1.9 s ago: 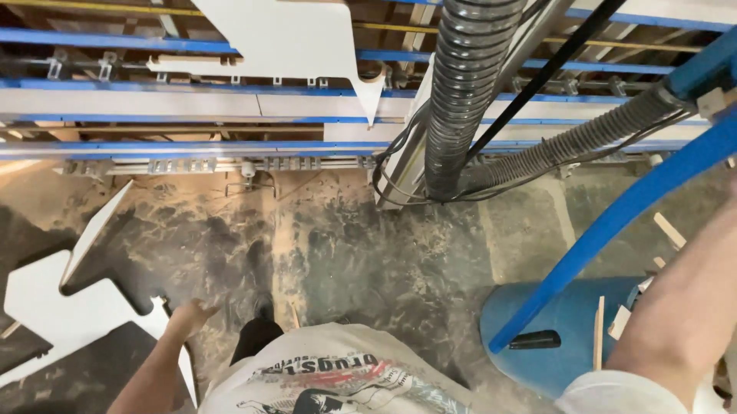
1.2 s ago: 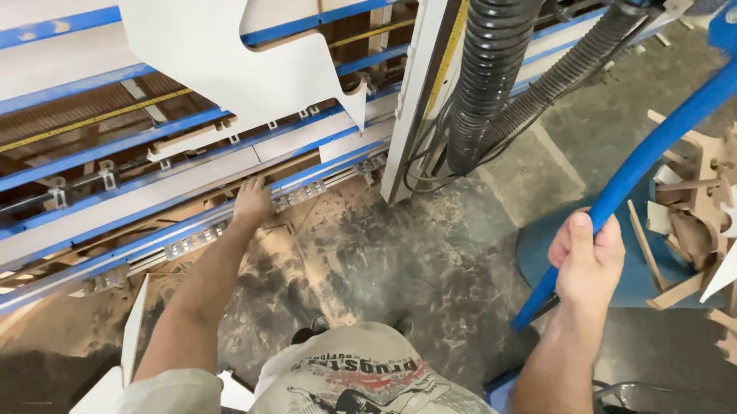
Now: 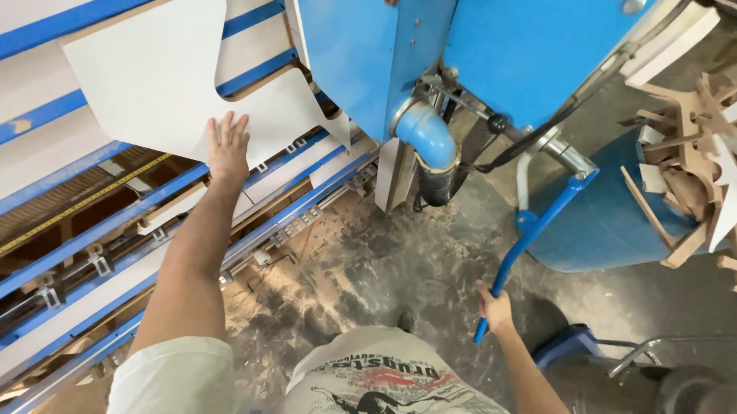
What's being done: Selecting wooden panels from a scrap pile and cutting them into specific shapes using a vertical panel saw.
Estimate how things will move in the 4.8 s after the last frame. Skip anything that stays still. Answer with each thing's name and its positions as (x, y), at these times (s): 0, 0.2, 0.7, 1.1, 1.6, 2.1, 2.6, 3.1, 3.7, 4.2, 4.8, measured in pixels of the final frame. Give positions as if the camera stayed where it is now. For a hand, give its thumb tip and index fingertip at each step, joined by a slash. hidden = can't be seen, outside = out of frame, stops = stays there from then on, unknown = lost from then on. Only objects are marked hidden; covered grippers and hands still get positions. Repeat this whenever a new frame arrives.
white curved-notch wooden panel: (184, 98) (179, 98) (162, 110) (154, 116) (167, 108) (165, 104) (163, 104) (160, 100) (157, 98) (153, 88) (182, 125)
blue saw lever handle: (521, 244) (509, 245) (478, 228) (499, 215) (605, 120) (590, 119) (583, 122) (521, 184) (551, 280) (603, 274) (579, 210)
blue saw head with motor: (461, 58) (443, 75) (405, 76) (390, 92) (398, 90) (400, 111) (395, 141) (389, 161) (397, 185) (395, 174) (395, 131)
left hand: (239, 158)/(246, 135) (242, 162)/(249, 137) (248, 176)/(249, 141) (249, 180)/(248, 143) (247, 174)/(257, 139) (254, 178)/(256, 136) (252, 175)/(253, 140) (252, 177)/(252, 141) (249, 165)/(250, 139) (255, 143)/(236, 112) (223, 72)/(163, 54)
right hand: (476, 283)/(481, 303) (464, 284)/(467, 298) (422, 252)/(425, 267) (475, 218)/(473, 222) outside/(695, 21) (666, 28)/outside (576, 111)/(568, 118) (504, 173)/(500, 189) (546, 264)/(520, 283) (600, 246)/(572, 268) (573, 199)/(572, 201)

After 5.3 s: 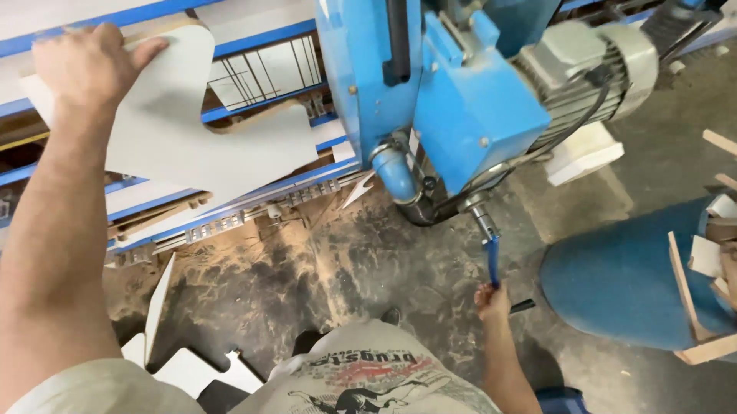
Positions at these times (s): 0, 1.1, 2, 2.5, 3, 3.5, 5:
white curved-notch wooden panel: (184, 127) (146, 176) (266, 40) (272, 34) (247, 23) (272, 26) (264, 28)
blue saw lever handle: (494, 270) (504, 284) (504, 284) (504, 284) (504, 284) (572, 249) (617, 222)
blue saw head with motor: (438, 92) outside outside outside hidden hidden (451, 14)
left hand: (163, 42)/(104, 55) outside/(6, 144) outside outside outside (262, 56)/(253, 42) (258, 48)/(238, 52)
right hand: (503, 280)/(490, 284) (231, 242)/(222, 238) (271, 102)/(285, 108) (258, 98)/(274, 105) (259, 128)/(271, 129) (560, 211)/(597, 212) (524, 258)/(527, 288)

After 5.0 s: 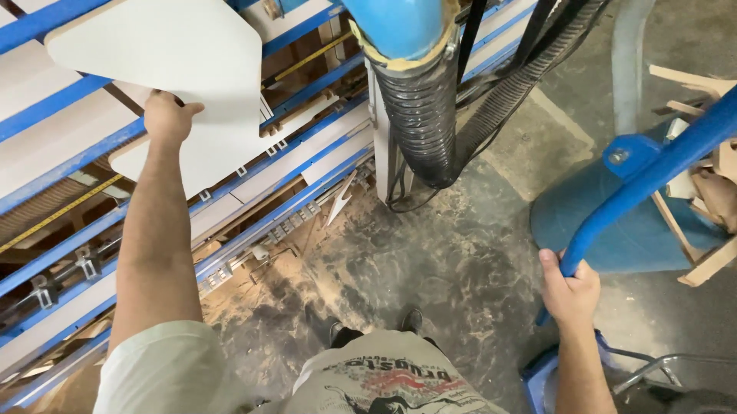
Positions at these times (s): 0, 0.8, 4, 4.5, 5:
white curved-notch wooden panel: (201, 80) (210, 91) (220, 87) stops
blue saw lever handle: (628, 195) (583, 225) (604, 123) (557, 131) (521, 177)
blue saw head with motor: (397, 21) (395, 57) (401, 91) (387, 110) (381, 143)
left hand: (202, 103)/(181, 114) (206, 103)/(181, 112) (210, 141)/(192, 98) (212, 145)/(190, 100) (217, 143)/(193, 100)
right hand: (546, 252)/(558, 281) (522, 261)/(536, 289) (713, 3)/(702, 32) (603, 73)/(593, 91) (512, 164)/(510, 179)

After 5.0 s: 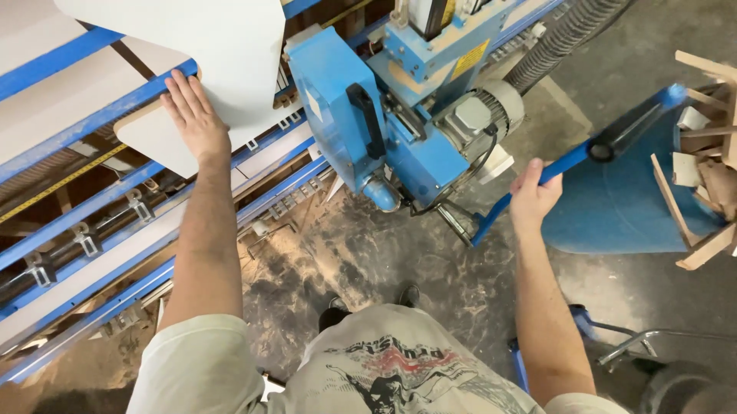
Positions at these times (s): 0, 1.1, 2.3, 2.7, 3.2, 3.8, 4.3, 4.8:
white curved-notch wooden panel: (219, 63) (213, 57) (216, 55) (215, 61) (242, 198) outside outside outside
blue saw lever handle: (547, 175) (561, 309) (512, 234) (505, 253) (512, 258) stops
blue saw head with motor: (391, 127) (403, 158) (410, 89) (423, 73) outside hidden hidden hidden
left hand: (216, 122)/(190, 74) (214, 109)/(185, 69) (220, 112)/(192, 86) (221, 120)/(203, 96) (229, 240)/(222, 215) outside outside outside
right hand: (538, 160)/(535, 175) (575, 281)/(542, 296) (518, 226)/(513, 230) (497, 269)/(486, 272) (446, 370)/(437, 373) outside outside outside

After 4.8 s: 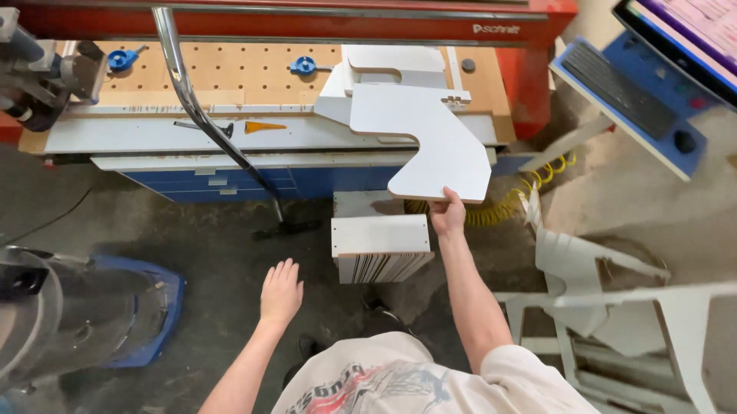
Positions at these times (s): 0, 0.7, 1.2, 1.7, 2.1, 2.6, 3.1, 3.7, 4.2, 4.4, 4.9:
white curved-notch wooden panel: (428, 138) (415, 75) (415, 76) hidden hidden hidden hidden hidden hidden hidden hidden
left hand: (300, 283)/(295, 267) (317, 312)/(303, 300) (316, 332)/(301, 333) outside outside outside outside outside outside outside outside
right hand: (446, 185)/(447, 185) (422, 118)/(420, 121) (355, 211)/(354, 215) (264, 349)/(267, 348) outside outside outside outside outside outside outside

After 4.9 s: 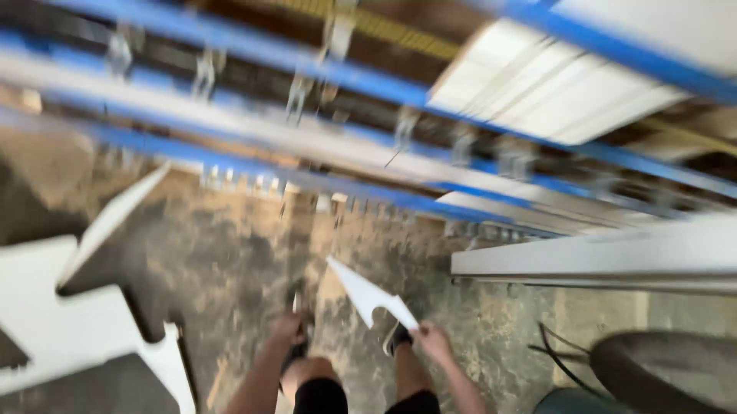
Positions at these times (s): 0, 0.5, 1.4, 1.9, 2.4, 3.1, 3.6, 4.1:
pointed white offcut: (368, 294) (370, 411) outside outside outside outside outside outside
small rectangular offcut strip: (296, 305) (396, 405) outside outside outside outside outside outside
left hand: (305, 314)/(309, 316) outside outside outside outside outside outside outside
right hand: (411, 330)/(418, 335) outside outside outside outside outside outside outside

